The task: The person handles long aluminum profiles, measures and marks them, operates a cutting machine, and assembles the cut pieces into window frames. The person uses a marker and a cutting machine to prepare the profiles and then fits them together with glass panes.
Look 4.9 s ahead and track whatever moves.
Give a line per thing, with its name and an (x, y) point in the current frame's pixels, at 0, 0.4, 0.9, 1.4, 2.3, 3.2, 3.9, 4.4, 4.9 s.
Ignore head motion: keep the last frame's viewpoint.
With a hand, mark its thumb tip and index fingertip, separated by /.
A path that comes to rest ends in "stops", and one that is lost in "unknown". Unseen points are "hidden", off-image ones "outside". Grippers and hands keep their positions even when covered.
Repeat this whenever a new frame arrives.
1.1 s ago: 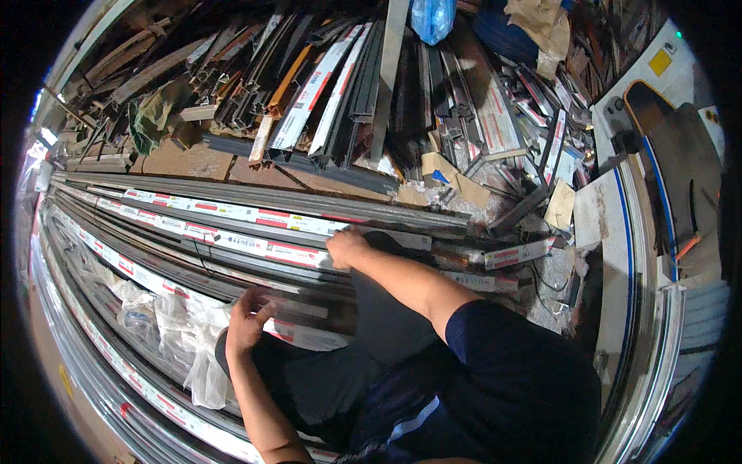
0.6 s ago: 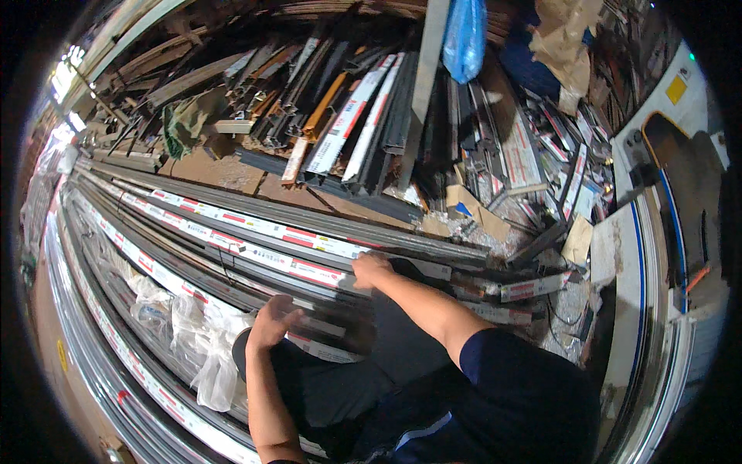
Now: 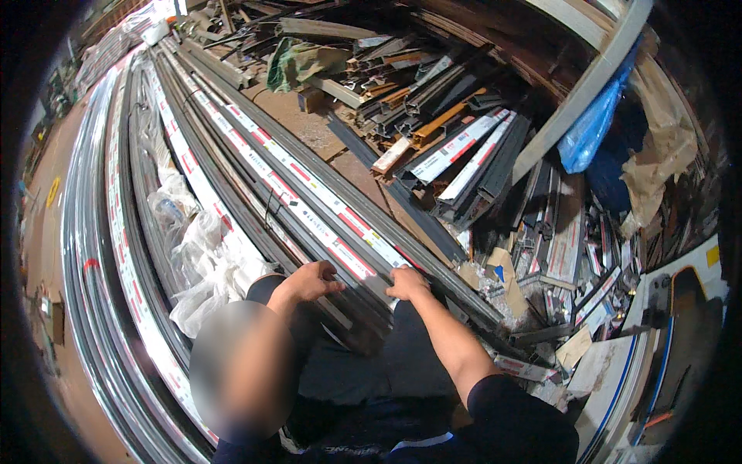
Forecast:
right hand: (388, 293)/(394, 279) (390, 296)/(394, 283) (389, 296)/(395, 281) (389, 296)/(395, 280) (388, 296)/(393, 281) (390, 293)/(394, 279) (387, 294)/(391, 283) (383, 290)/(387, 282) (349, 344)/(340, 337)

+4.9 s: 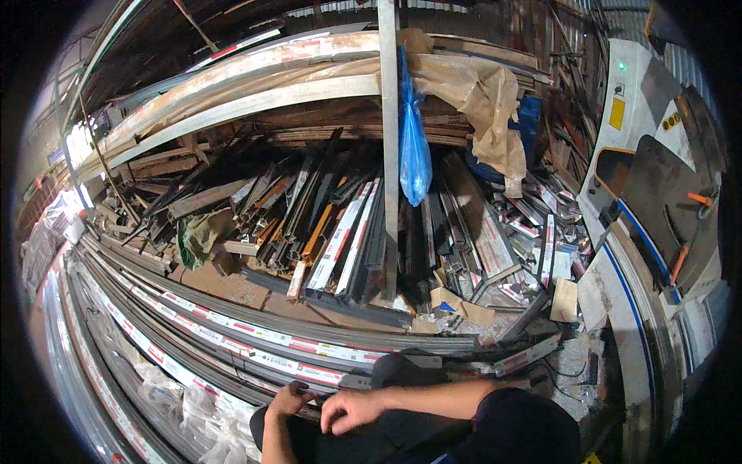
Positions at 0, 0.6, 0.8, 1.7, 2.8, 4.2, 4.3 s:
long dark aluminum profile with white and red protective film: (191, 346) (191, 346) (191, 346) (191, 346) (160, 403) (183, 404) (183, 405)
left hand: (314, 395)/(304, 390) (320, 397)/(307, 386) (323, 395)/(311, 386) (328, 390)/(315, 382) stops
right hand: (339, 431)/(331, 430) (317, 415)/(319, 414) (311, 361)/(313, 361) (351, 419)/(349, 396) (337, 424)/(334, 405) (342, 394)/(352, 397) (341, 394)/(351, 396)

